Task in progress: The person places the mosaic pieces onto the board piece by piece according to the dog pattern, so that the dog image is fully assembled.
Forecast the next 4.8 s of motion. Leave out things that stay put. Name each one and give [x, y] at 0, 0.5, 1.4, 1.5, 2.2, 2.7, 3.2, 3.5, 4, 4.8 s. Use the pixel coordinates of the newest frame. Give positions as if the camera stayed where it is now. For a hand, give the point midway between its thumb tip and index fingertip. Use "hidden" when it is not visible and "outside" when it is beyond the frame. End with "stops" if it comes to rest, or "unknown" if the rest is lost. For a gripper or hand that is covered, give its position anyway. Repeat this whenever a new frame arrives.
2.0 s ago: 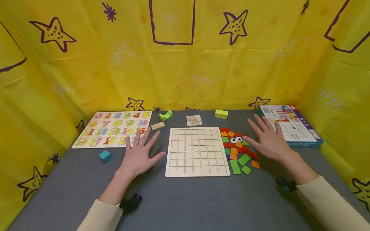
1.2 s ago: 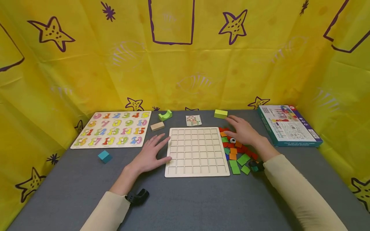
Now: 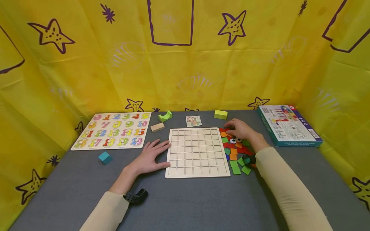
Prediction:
red quarter-circle mosaic tile: [222, 130] [221, 130] [220, 129] [219, 129] [205, 132] [196, 130] [184, 130] [182, 131] stops
right hand: [224, 130] [220, 130] [218, 127] [217, 127] [202, 129] [193, 129] [182, 129] [179, 130] [177, 132] [180, 129]

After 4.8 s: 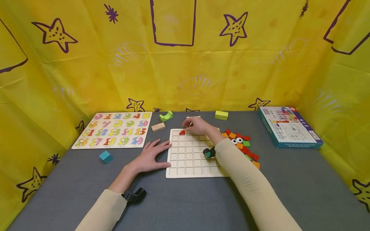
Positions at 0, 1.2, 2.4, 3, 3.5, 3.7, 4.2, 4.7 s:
orange square mosaic tile: [224, 135] [224, 135] [224, 135] [221, 132] [214, 132] [210, 132] [198, 131] [190, 131]
right hand: [181, 129] [217, 131] [222, 135] [218, 130] [211, 130] [206, 129] [194, 130] [187, 130]

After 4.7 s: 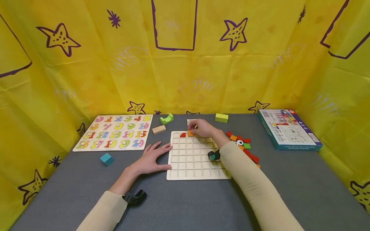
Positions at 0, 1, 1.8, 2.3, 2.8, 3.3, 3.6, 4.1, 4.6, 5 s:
right hand: [187, 132] [186, 134] [195, 131] [208, 129] [221, 130] [230, 134] [230, 134] [228, 134] [225, 133] [220, 129]

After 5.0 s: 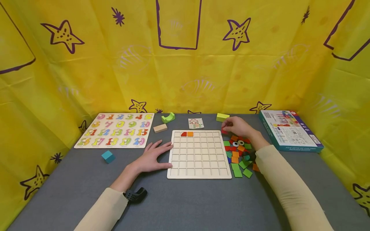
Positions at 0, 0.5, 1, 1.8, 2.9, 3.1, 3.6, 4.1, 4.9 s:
red quarter-circle mosaic tile: [224, 132] [206, 131] [198, 133] stops
right hand: [221, 129] [203, 129] [195, 131] [193, 134] [210, 128] [215, 129] [226, 132] [233, 135] [238, 138]

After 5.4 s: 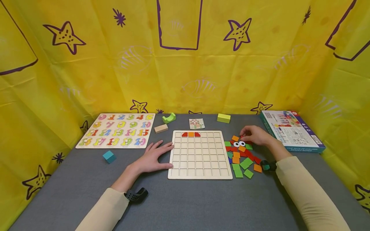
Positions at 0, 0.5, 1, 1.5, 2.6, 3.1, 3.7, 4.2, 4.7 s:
red quarter-circle mosaic tile: [242, 137] [237, 136] [228, 136] [219, 134] [195, 137] [186, 137] [179, 139] stops
right hand: [240, 138] [235, 135] [225, 133] [216, 134] [194, 135] [185, 135] [177, 137] [175, 139] [175, 140]

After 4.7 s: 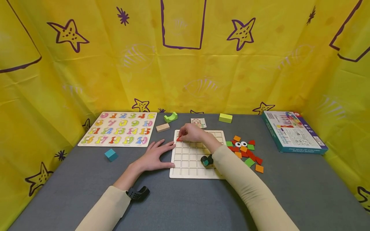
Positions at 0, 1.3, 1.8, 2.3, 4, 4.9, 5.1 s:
right hand: [177, 140] [177, 136] [186, 132] [200, 131] [230, 142] [228, 143] [227, 140]

